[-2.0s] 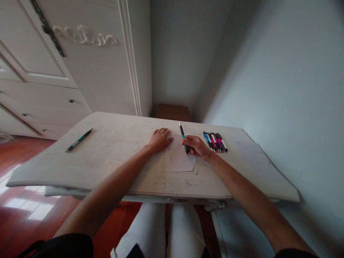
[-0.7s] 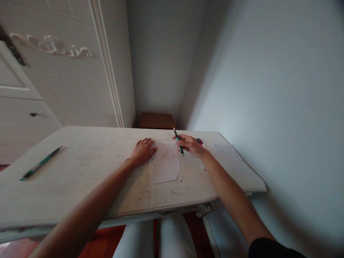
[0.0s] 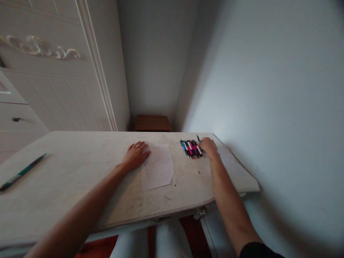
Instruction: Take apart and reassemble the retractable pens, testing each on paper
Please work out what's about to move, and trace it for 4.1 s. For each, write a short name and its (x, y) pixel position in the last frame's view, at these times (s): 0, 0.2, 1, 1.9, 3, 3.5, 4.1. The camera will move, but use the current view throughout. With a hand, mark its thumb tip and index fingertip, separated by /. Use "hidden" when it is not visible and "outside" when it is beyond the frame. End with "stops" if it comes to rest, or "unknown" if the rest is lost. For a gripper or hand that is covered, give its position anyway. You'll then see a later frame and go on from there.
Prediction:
green and black retractable pen: (200, 141) (199, 144) (202, 145) (201, 148) stops
green and black retractable pen: (23, 173) (23, 173) (23, 173) (23, 173) (23, 173) (23, 173) (54, 156)
left hand: (148, 152)/(147, 146) (149, 152)/(147, 146) (148, 151)/(148, 147) (149, 152)/(147, 147) (148, 148)/(147, 143) (52, 158)/(58, 151) (50, 159)/(45, 145)
right hand: (199, 144)/(200, 142) (200, 147)/(200, 146) (207, 145)/(205, 144) (201, 145)/(199, 145) unknown

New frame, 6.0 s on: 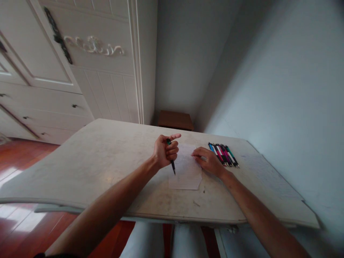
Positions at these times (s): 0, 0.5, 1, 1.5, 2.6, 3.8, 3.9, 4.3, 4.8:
green and black retractable pen: (171, 155) (174, 154) (175, 155) (175, 157) (178, 160) stops
left hand: (171, 138)/(179, 135) (170, 138)/(179, 136) (169, 138)/(177, 137) (171, 139)/(170, 144) (175, 143)/(174, 146) (176, 144)/(176, 147) stops

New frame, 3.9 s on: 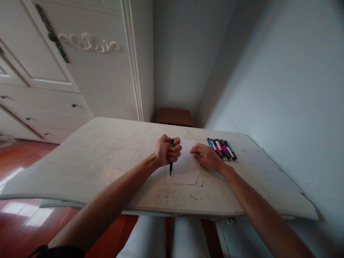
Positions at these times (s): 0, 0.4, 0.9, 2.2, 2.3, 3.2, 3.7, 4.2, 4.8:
left hand: (172, 140)/(173, 143) (173, 141)/(174, 143) (173, 141)/(172, 143) (169, 138)/(168, 141) (169, 138)/(168, 141) (171, 139)/(169, 141) (171, 139)/(170, 141) (169, 136)/(168, 140) (167, 136)/(165, 139)

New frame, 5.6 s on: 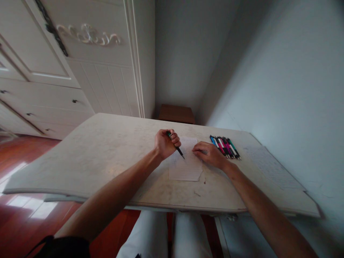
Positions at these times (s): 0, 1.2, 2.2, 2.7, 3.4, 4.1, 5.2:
green and black retractable pen: (176, 145) (184, 135) (194, 141) (193, 142) (190, 141) stops
left hand: (169, 131)/(170, 133) (179, 126)/(178, 129) (189, 146)/(186, 143) (188, 138)/(179, 148) (187, 137)/(180, 147) (186, 138)/(180, 146) (187, 139)/(179, 144)
right hand: (195, 152)/(192, 153) (196, 141)/(193, 148) (210, 134)/(206, 152) (207, 135)/(206, 151) (203, 138)/(202, 144) (201, 139)/(200, 142) (202, 138)/(199, 145)

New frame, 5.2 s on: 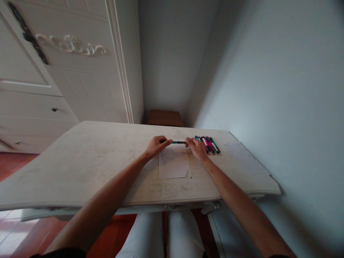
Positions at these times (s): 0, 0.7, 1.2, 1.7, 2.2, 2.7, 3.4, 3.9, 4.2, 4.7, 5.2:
green and black retractable pen: (175, 142) (173, 140) (172, 140) (164, 137) (163, 140) (162, 143) (165, 145) stops
black pen grip section: hidden hidden (183, 139) (185, 139) (189, 140) (188, 142) (183, 143) (179, 147) (179, 146) (178, 147) (176, 148)
thin pen ink refill: hidden hidden hidden (175, 139) (178, 143) (175, 146) stops
left hand: (173, 140)/(167, 146) (172, 141)/(168, 142) (170, 136)/(167, 143) (167, 137)/(164, 139) (165, 141)/(165, 140) (164, 144)/(163, 144) (169, 148)/(171, 144) (178, 150)/(177, 148) (176, 147)/(175, 148) (173, 146)/(173, 150) (172, 146)/(170, 153)
right hand: (187, 138)/(185, 145) (184, 141)/(185, 143) (185, 142)/(187, 140) (188, 141)/(189, 139) (192, 141)/(193, 139) (190, 143)/(191, 141) (187, 143)/(187, 143) (186, 142)/(187, 152) (184, 142)/(185, 152) (181, 146)/(183, 152) (180, 150)/(179, 153)

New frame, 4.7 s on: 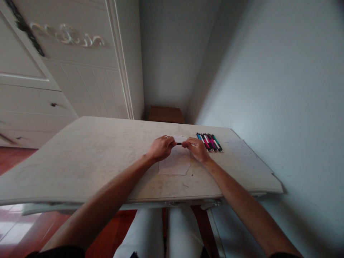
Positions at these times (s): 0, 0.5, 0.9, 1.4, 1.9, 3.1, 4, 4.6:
black pen grip section: (179, 144) (177, 145) (179, 141) (180, 143) (179, 141) (178, 142) (168, 136) (165, 138)
left hand: (174, 143)/(174, 147) (173, 143)/(170, 150) (175, 141)/(175, 143) (176, 142)/(174, 147) (176, 136)/(172, 148) (175, 140)/(171, 147) (168, 138)/(170, 136) (163, 138)/(164, 138)
right hand: (183, 143)/(184, 149) (181, 147)/(180, 150) (186, 138)/(187, 150) (187, 138)/(188, 149) (184, 143)/(182, 141) (184, 140)/(183, 146) (193, 140)/(188, 141) (190, 143)/(186, 142)

